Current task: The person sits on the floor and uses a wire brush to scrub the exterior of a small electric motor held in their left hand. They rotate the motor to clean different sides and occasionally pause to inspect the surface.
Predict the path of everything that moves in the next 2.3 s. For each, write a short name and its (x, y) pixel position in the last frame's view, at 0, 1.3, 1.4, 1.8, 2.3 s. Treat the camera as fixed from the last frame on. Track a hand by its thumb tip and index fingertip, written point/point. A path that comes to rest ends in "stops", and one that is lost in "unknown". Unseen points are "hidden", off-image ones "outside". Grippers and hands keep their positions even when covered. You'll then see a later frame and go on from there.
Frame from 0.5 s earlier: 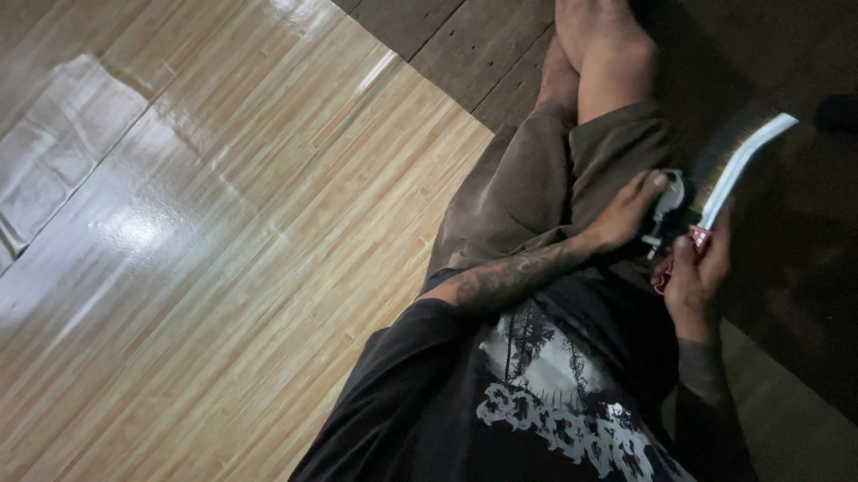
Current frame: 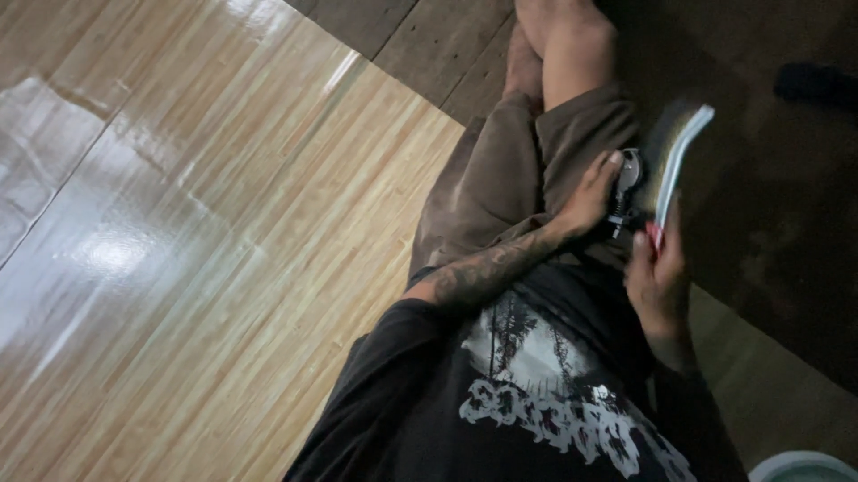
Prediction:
small metal electric motor: (626, 187) (593, 185) (595, 189) (604, 189) (610, 193)
wire brush with red handle: (666, 190) (642, 183) (637, 207) (661, 176) (664, 180)
left hand: (617, 151)/(610, 147) (582, 175)/(585, 153) (582, 157)/(583, 150) (583, 182)/(588, 154) (601, 165)/(599, 152)
right hand: (644, 238)/(671, 200) (627, 233)/(654, 194) (619, 260)/(644, 223) (640, 221)/(670, 182) (644, 223)/(676, 184)

